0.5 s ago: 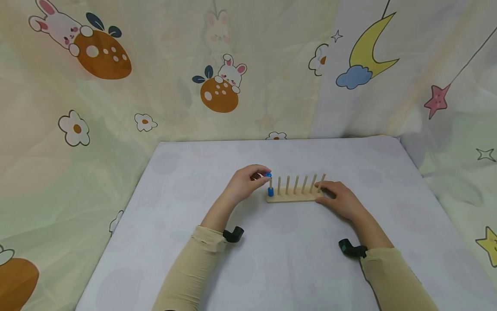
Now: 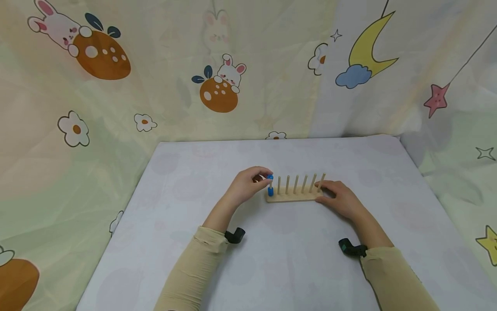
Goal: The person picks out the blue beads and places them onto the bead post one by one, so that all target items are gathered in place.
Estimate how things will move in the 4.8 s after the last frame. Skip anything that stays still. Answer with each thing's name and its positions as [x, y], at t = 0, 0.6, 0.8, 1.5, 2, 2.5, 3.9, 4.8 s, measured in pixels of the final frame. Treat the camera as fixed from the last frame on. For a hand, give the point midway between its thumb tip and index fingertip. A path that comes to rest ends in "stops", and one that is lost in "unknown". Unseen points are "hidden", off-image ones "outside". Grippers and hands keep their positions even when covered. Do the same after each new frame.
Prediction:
blue bead: [270, 177] [271, 181] [271, 184] stops
blue bead: [239, 181] [239, 181] [239, 181] [239, 181] [239, 181] [239, 181] [238, 180] [247, 173]
left hand: [274, 179] [274, 183] [274, 186] [271, 187] [249, 179] [239, 180] [241, 180] [250, 174]

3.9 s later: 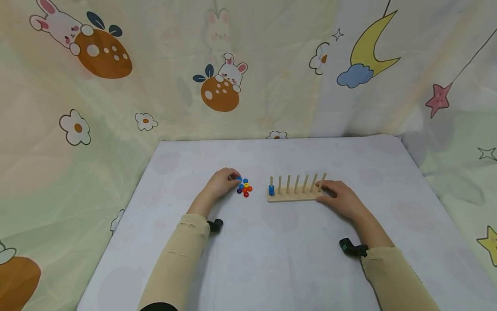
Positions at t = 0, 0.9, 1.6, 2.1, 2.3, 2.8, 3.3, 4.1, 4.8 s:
blue bead: [239, 180] [248, 172] [266, 173] [271, 174] [272, 176] [272, 180] [271, 185] stops
left hand: [241, 179] [251, 174] [269, 175] [274, 177] [275, 178] [275, 183] [275, 187] [260, 182] [239, 186]

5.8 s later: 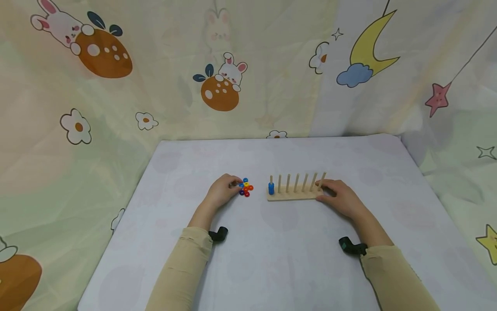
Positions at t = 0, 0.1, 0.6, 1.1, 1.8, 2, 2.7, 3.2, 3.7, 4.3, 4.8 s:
blue bead: [241, 185] [241, 185] [241, 185] [239, 183] [245, 176] [247, 174] [266, 172] [271, 176] [271, 181] stops
left hand: [243, 186] [243, 186] [243, 186] [242, 184] [248, 177] [250, 176] [269, 174] [275, 178] [274, 184] [265, 180] [247, 176]

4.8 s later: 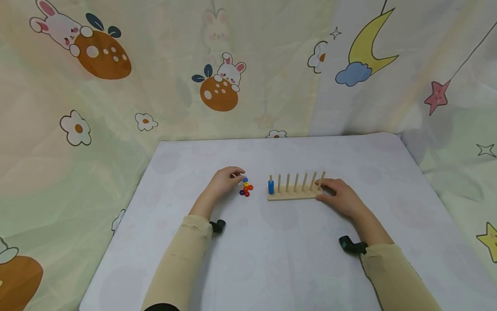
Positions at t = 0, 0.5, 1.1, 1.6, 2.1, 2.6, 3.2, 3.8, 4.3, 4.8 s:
blue bead: [245, 180] [245, 180] [245, 179] [244, 179] [243, 175] [252, 169] [270, 171] [272, 176] [271, 179] hidden
left hand: [246, 176] [246, 178] [247, 180] [247, 179] [245, 176] [255, 172] [273, 174] [274, 179] [274, 182] unknown

